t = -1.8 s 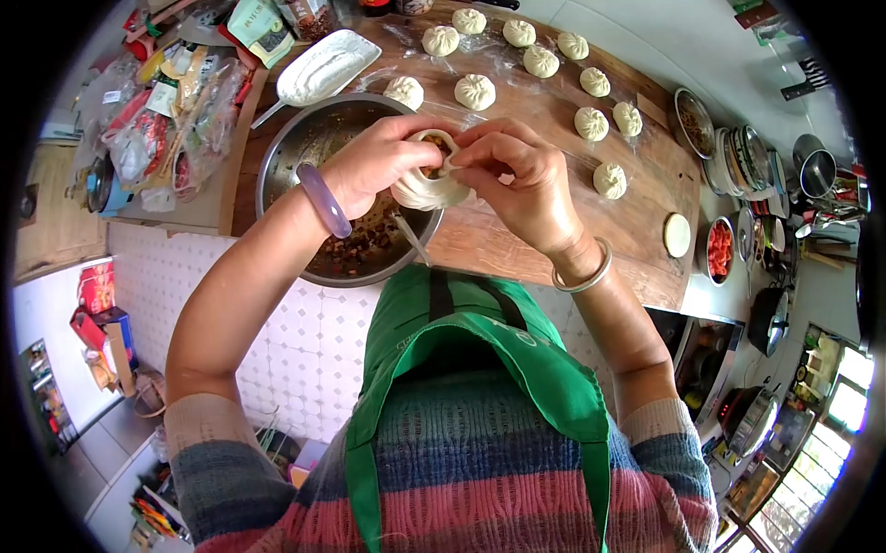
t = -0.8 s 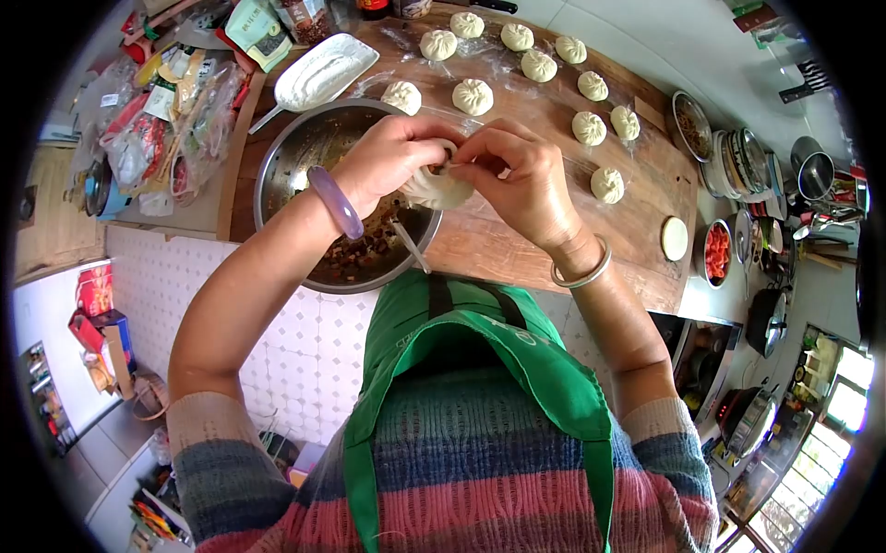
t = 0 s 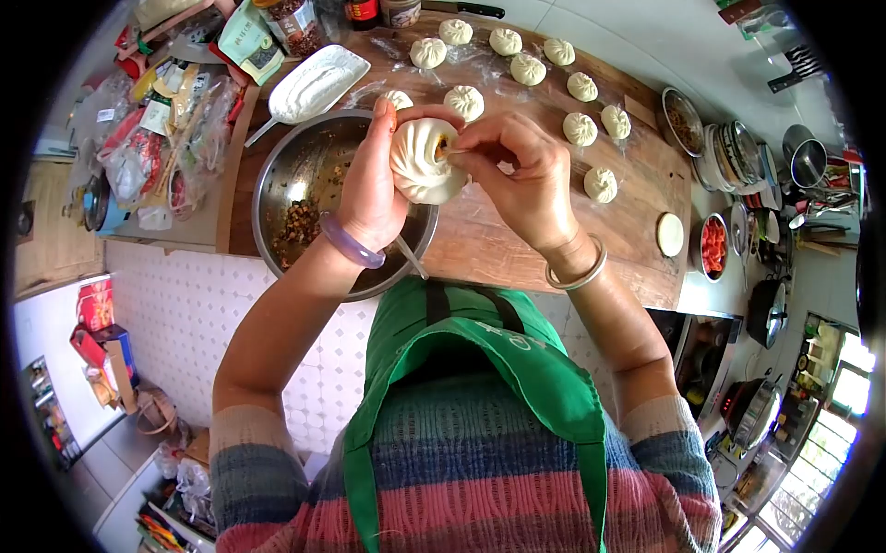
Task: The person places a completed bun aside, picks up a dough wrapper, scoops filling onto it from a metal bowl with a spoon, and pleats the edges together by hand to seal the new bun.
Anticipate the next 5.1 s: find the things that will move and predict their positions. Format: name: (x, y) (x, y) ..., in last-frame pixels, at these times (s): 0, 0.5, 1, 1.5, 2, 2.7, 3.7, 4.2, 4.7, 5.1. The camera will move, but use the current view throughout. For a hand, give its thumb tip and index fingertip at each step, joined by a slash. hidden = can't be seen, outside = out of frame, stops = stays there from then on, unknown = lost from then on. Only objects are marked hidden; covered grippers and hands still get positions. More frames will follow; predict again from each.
pleated stuffed bun: (429, 160) (428, 178) (419, 181) (425, 207) (430, 169) (437, 181) (480, 197) (551, 232) (506, 154) (486, 149)
left hand: (375, 101)/(444, 108) (399, 96)/(464, 130) (382, 83)/(451, 125) (436, 98)/(476, 155) (348, 103)/(460, 110) (372, 78)/(477, 116) (431, 86)/(538, 136) (505, 168)/(581, 180) (453, 140)/(481, 127) (451, 156)/(450, 142)
right hand: (457, 158)/(462, 142) (463, 181)/(456, 164) (455, 184)/(451, 176) (465, 208)/(456, 204) (465, 177)/(473, 159) (478, 184)/(488, 169) (518, 203)/(514, 191) (592, 259)/(574, 218) (518, 171)/(519, 140) (502, 176)/(494, 142)

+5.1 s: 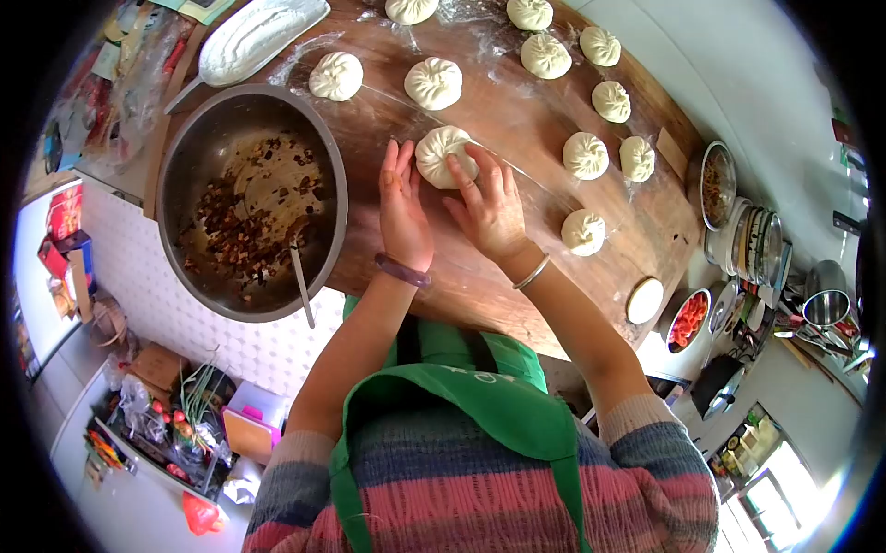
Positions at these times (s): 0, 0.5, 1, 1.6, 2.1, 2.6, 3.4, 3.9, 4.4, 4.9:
pleated stuffed bun: (444, 158) (431, 162) (417, 161) (436, 181) (474, 156) stops
round dough wrapper: (644, 300) (644, 300) (644, 300) (644, 300) (644, 296) (638, 295) (284, 297) (156, 274) (169, 265) (182, 257)
metal spoon: (296, 261) (296, 261) (296, 261) (296, 261) (296, 261) (296, 261) (297, 257) (297, 255) (231, 189) (240, 230)
left hand: (381, 170)/(395, 140) (364, 153)/(367, 121) (360, 166)/(364, 135) (406, 170)/(406, 138) (566, 261)/(521, 152) outside (140, 278)/(191, 245) (104, 307)/(122, 257) unknown
right hand: (453, 200)/(452, 157) (471, 172)/(465, 148) (439, 144)/(433, 120) (452, 183)/(458, 150) (654, 289)/(666, 281) (647, 299)/(649, 307) (245, 373)/(259, 295) (296, 325)/(270, 306) (215, 220)/(204, 210) (223, 254)/(212, 245)

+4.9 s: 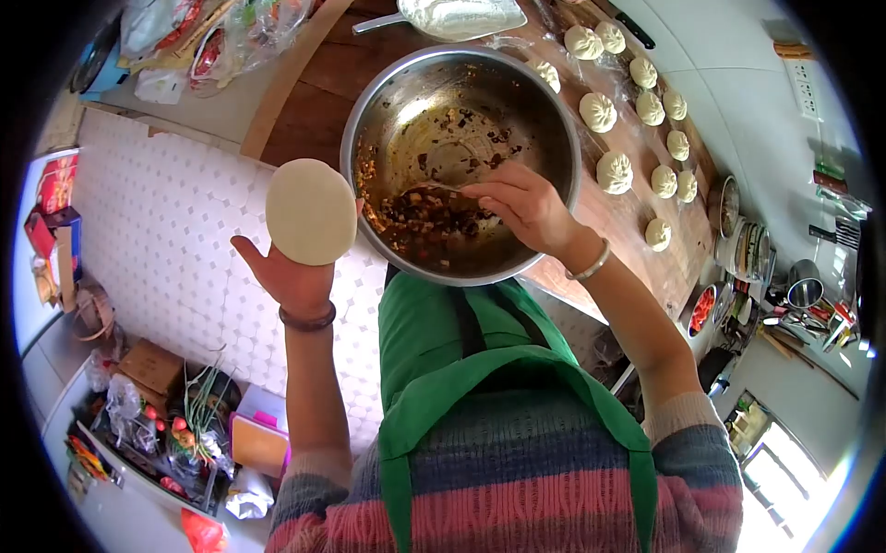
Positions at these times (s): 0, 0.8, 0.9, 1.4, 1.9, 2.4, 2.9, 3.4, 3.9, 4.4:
round dough wrapper: (312, 212) (299, 212) (295, 213) (409, 183) (510, 168) (492, 160) (320, 189) (322, 191) (324, 187) (377, 181)
metal spoon: (446, 188) (453, 188) (458, 183) (525, 146) (516, 159) (534, 153) (457, 136) (474, 191) (463, 202) (507, 146)
left hand: (234, 238)/(287, 184) (216, 247)/(279, 187) (205, 250)/(269, 187) (280, 158)/(390, 119) (399, 113)/(485, 96) (389, 109)/(470, 89) (235, 192)/(301, 138) (240, 201)/(299, 143) (240, 195)/(302, 144) (279, 164)/(359, 112)
right hand: (483, 203)/(471, 190) (495, 171)/(473, 181) (501, 170)/(480, 177) (619, 148)/(582, 154) (557, 267)/(569, 230) (586, 247)/(592, 207) (485, 162)/(476, 144) (500, 190)/(484, 186) (491, 182)/(473, 189) (591, 148)/(554, 143)

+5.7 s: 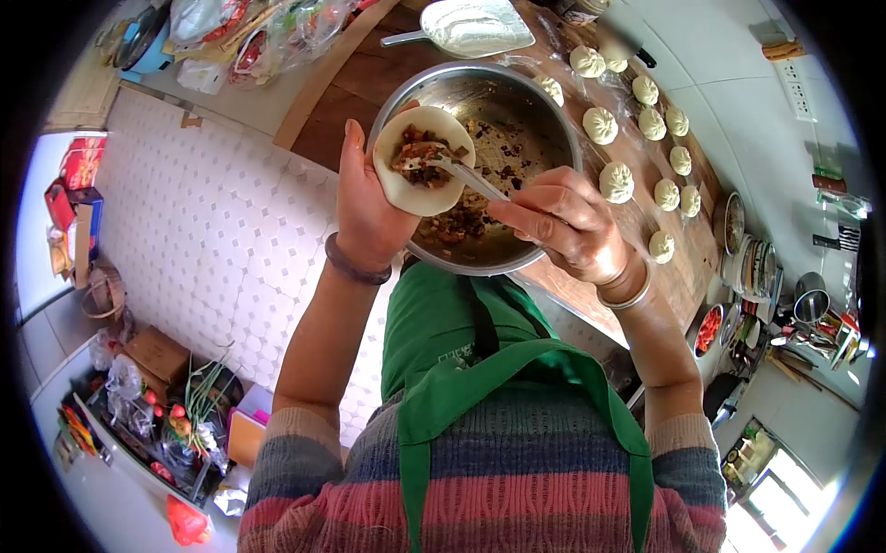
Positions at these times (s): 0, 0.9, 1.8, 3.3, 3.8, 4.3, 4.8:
round dough wrapper: (424, 160) (361, 176) (340, 165) (446, 147) stops
metal spoon: (462, 171) (534, 212) (478, 163) (537, 137) (534, 159) (553, 133) (549, 125)
left hand: (352, 125)/(424, 107) (280, 172)/(345, 126) (262, 158)/(329, 122) (388, 111)/(442, 90) (384, 121)/(441, 98) stops
right hand: (520, 231)/(501, 203) (556, 219)/(550, 211) (525, 159)/(504, 157) (605, 163)/(579, 144) (592, 184)/(569, 169) (601, 177)/(589, 154) (596, 170)/(585, 147)

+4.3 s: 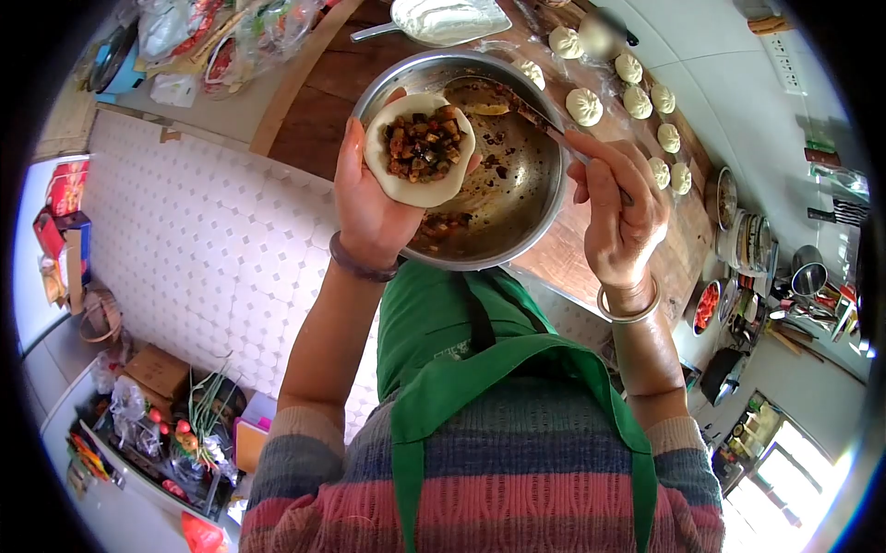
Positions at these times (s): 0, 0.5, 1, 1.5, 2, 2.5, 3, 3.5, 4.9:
round dough wrapper: (419, 149) (418, 147) (410, 144) (321, 175) (320, 176) (319, 178) (321, 172) (397, 143) (407, 135)
metal spoon: (534, 119) (530, 110) (515, 115) (465, 134) (464, 185) (455, 200) (450, 181) (468, 139) (455, 139)
left hand: (349, 121)/(411, 92) (350, 120)/(409, 90) (341, 120)/(401, 86) (252, 184)/(293, 136) (253, 185)/(290, 138) (254, 189)/(289, 141) (253, 178)/(298, 130) (331, 127)/(380, 92) (346, 113)/(392, 79)
right hand: (589, 163)/(575, 138) (583, 155)/(569, 131) (583, 141)/(562, 125) (486, 159)/(476, 142) (490, 188)/(477, 177) (480, 197)/(468, 195) (504, 167)/(481, 168) (517, 173)/(504, 151) (517, 212)/(503, 176)

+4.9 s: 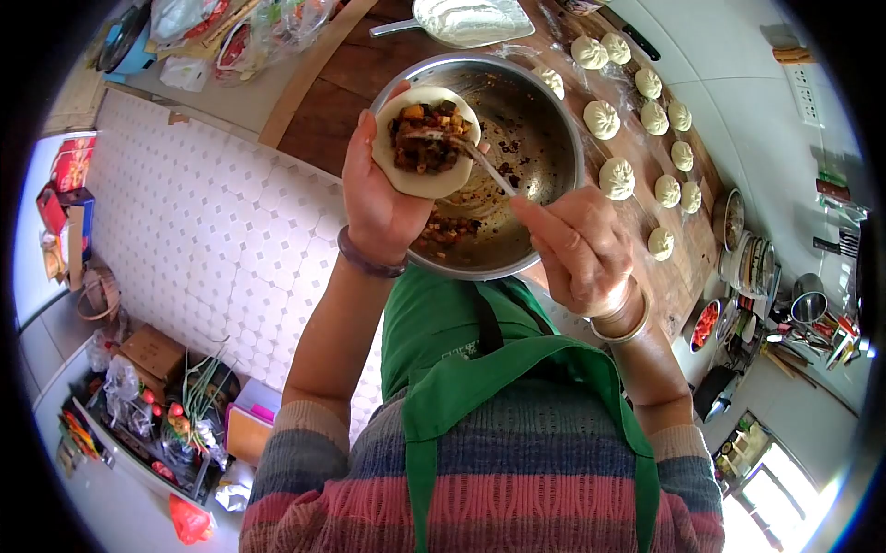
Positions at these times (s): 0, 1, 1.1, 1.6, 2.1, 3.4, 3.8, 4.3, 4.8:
round dough wrapper: (425, 142) (348, 161) (349, 162) (347, 162) (384, 146) (446, 160) (441, 157) (433, 159) (339, 170)
metal spoon: (476, 155) (517, 217) (490, 219) (442, 191) (509, 149) (562, 158) (554, 182) (547, 158) (512, 144)
left hand: (362, 116)/(413, 83) (277, 165)/(321, 118) (281, 167)/(322, 119) (277, 165)/(316, 116) (323, 132)/(372, 98) (405, 130)/(438, 103) (400, 130)/(433, 101) (396, 130)/(427, 102) (294, 163)/(316, 127)
right hand: (533, 234)/(524, 200) (540, 215)/(533, 212) (520, 215)/(510, 218) (489, 182)/(469, 183) (582, 158)/(551, 151) (614, 215)/(605, 187) (614, 221)/(592, 199) (615, 193)/(588, 173) (528, 169)/(523, 156)

